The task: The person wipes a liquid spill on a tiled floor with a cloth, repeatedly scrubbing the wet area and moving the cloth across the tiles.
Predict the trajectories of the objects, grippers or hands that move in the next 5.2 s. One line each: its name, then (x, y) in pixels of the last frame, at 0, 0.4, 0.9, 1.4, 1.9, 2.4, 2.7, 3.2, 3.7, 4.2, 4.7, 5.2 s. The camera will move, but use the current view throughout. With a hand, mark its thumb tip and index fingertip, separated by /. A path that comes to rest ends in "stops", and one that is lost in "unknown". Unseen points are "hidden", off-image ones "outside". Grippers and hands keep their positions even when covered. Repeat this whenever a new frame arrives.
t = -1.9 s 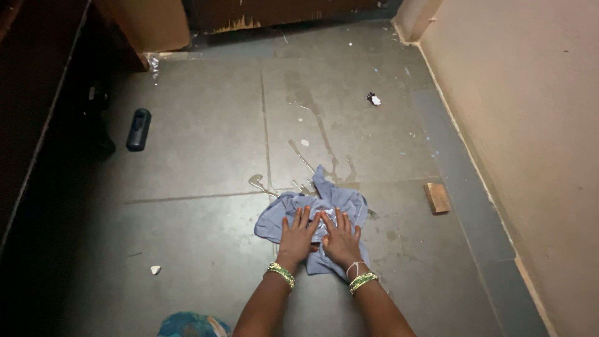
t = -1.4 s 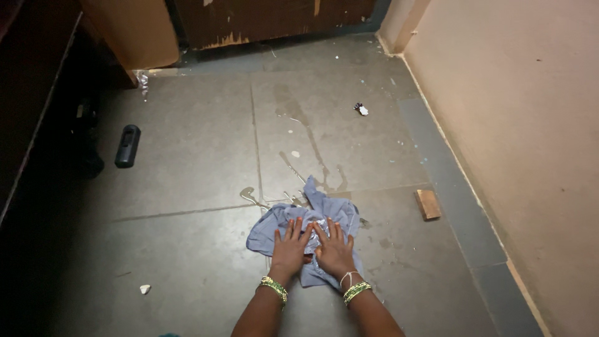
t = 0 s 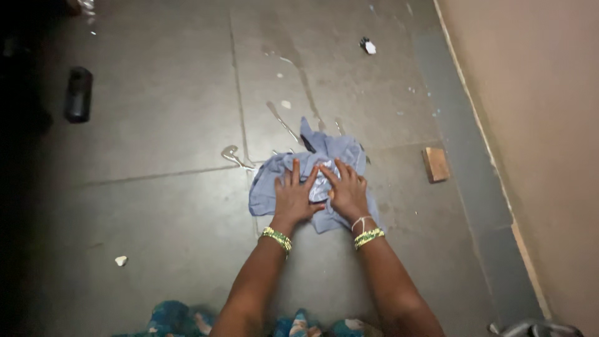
blue-gray cloth: (314, 180) (367, 198) (338, 216) (241, 198) (320, 144) (398, 187) (326, 198) (399, 158) (453, 245) (254, 216) (359, 209) (311, 258)
small wooden block: (435, 164) (435, 164) (435, 164) (435, 164) (435, 164) (472, 202) outside stops
left hand: (324, 209)/(316, 165) (366, 248)/(364, 200) (323, 227)/(316, 204) (233, 219)/(211, 219) (323, 188)/(305, 162) (385, 221)/(375, 190) (313, 201)/(295, 180) (381, 195)/(365, 166) (417, 264)/(429, 249) (223, 205)/(201, 197) (336, 225)/(334, 202) (285, 267)/(282, 254)
right hand: (331, 193)/(322, 166) (381, 210)/(373, 185) (337, 230)/(352, 210) (246, 221)/(227, 193) (323, 159)/(317, 128) (397, 205)/(419, 180) (308, 236)/(320, 203) (390, 180)/(403, 149) (426, 250)/(463, 244) (243, 254)/(241, 217) (359, 241)/(353, 211) (298, 300)/(297, 267)

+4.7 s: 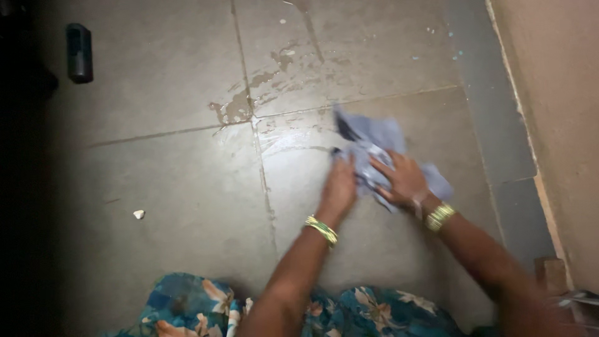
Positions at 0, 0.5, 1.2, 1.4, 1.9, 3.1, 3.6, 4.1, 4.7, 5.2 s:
blue-gray cloth: (376, 157) (330, 205) (341, 127) (374, 152) (246, 163) (285, 149) (268, 83) (403, 70) (355, 132) (212, 159)
left hand: (353, 175)/(350, 152) (305, 214)/(302, 202) (331, 160)/(319, 130) (356, 174)/(349, 147) (229, 186)/(209, 182) (261, 178)/(255, 165) (275, 123)/(259, 104) (381, 117)/(378, 92) (318, 156)/(322, 142) (221, 198)/(203, 193)
right hand: (376, 188)/(371, 159) (319, 243)/(317, 214) (339, 153)/(338, 125) (361, 175)/(370, 148) (249, 195)/(232, 169) (277, 183)/(273, 152) (279, 107)/(260, 83) (392, 99)/(401, 67) (333, 153)/(346, 126) (225, 185)/(194, 166)

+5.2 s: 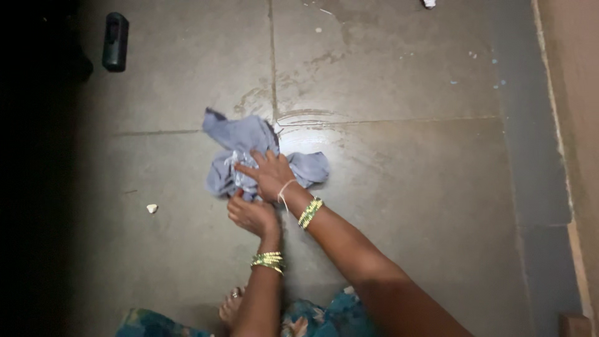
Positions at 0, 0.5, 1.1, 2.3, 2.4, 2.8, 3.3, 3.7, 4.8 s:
blue-gray cloth: (253, 159) (366, 105) (479, 207) (466, 198) (454, 190) (300, 124) (271, 127) (431, 98) (251, 160)
left hand: (256, 199)/(240, 192) (353, 156)/(356, 133) (435, 213)/(437, 208) (406, 212)/(416, 206) (398, 208)/(408, 202) (276, 170)/(265, 159) (288, 157)/(267, 151) (394, 153)/(396, 135) (214, 186)/(207, 180)
right hand: (262, 187)/(236, 164) (368, 134)/(362, 107) (442, 211)/(471, 201) (441, 202)/(472, 191) (424, 195)/(456, 184) (298, 155)/(293, 123) (289, 152)/(266, 128) (425, 121)/(441, 95) (247, 195)/(249, 160)

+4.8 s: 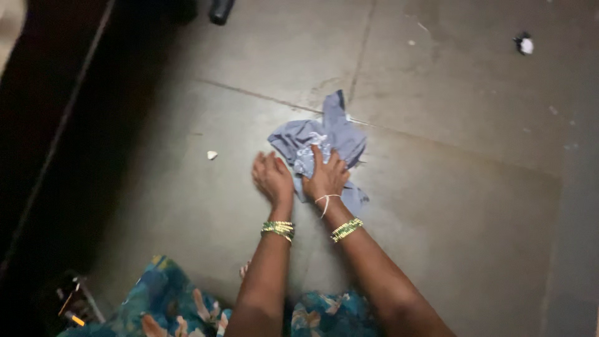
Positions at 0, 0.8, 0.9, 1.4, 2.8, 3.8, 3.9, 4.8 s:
blue-gray cloth: (318, 148) (305, 158) (312, 164) (333, 152) (322, 148) (463, 208) (497, 243) (346, 157)
small white scrap: (212, 155) (335, 140) (370, 146) hidden (432, 22) stops
left hand: (276, 161)/(270, 154) (331, 153)/(327, 129) (352, 157)/(340, 130) (392, 148)/(391, 147) (373, 148)/(377, 146) (439, 248)/(441, 225) (469, 279)/(474, 259) (324, 166)/(322, 149)
right hand: (303, 179)/(316, 147) (334, 145)/(335, 135) (364, 147)/(366, 139) (427, 81)/(425, 83) (401, 148)/(404, 146) (438, 246)/(451, 224) (468, 277)/(483, 258) (354, 195)/(335, 172)

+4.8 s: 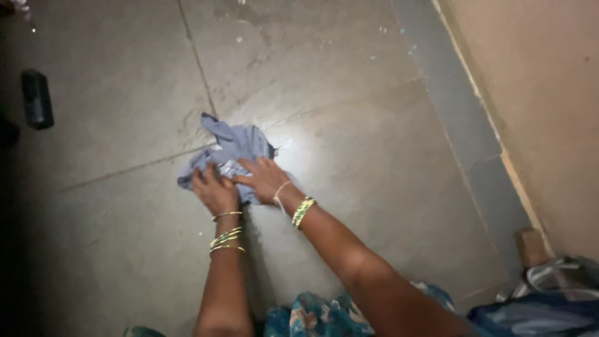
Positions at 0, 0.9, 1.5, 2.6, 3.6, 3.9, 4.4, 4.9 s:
blue-gray cloth: (236, 159) (441, 128) (215, 118) (393, 138) (195, 201) (248, 160) (447, 183) (278, 198)
left hand: (223, 177)/(210, 164) (425, 147)/(413, 128) (219, 134)/(190, 126) (376, 155)/(379, 147) (177, 225)/(160, 234) (262, 182)/(242, 168) (378, 204)/(387, 186) (260, 190)/(231, 181)
right hand: (261, 187)/(232, 178) (405, 125)/(441, 119) (215, 144)/(217, 141) (402, 170)/(399, 142) (204, 232)/(184, 226) (269, 176)/(251, 165) (425, 209)/(449, 192) (259, 234)/(259, 214)

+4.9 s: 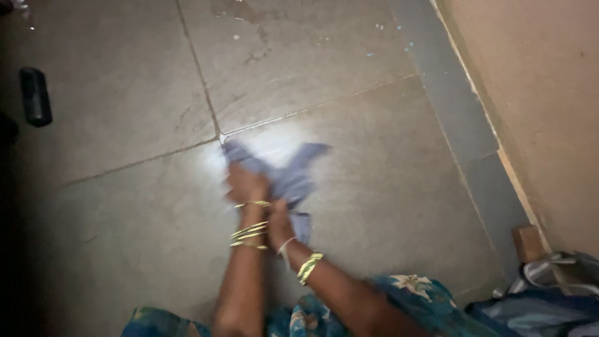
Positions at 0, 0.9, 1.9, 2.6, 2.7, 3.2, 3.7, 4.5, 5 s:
blue-gray cloth: (279, 180) (407, 154) (186, 110) (254, 158) (297, 147) (363, 175) (231, 180) (410, 189) (211, 199)
left hand: (261, 172)/(233, 164) (388, 183)/(383, 167) (205, 125)/(172, 121) (264, 167)/(241, 152) (303, 162)/(280, 139) (355, 184)/(341, 161) (193, 182)/(186, 180) (358, 185)/(366, 182) (164, 175)/(176, 160)
right hand: (261, 215)/(260, 196) (413, 186)/(431, 168) (197, 121)/(197, 119) (286, 162)/(269, 154) (327, 154)/(311, 146) (370, 197)/(378, 181) (252, 197)/(228, 191) (409, 220)/(415, 197) (204, 223)/(205, 201)

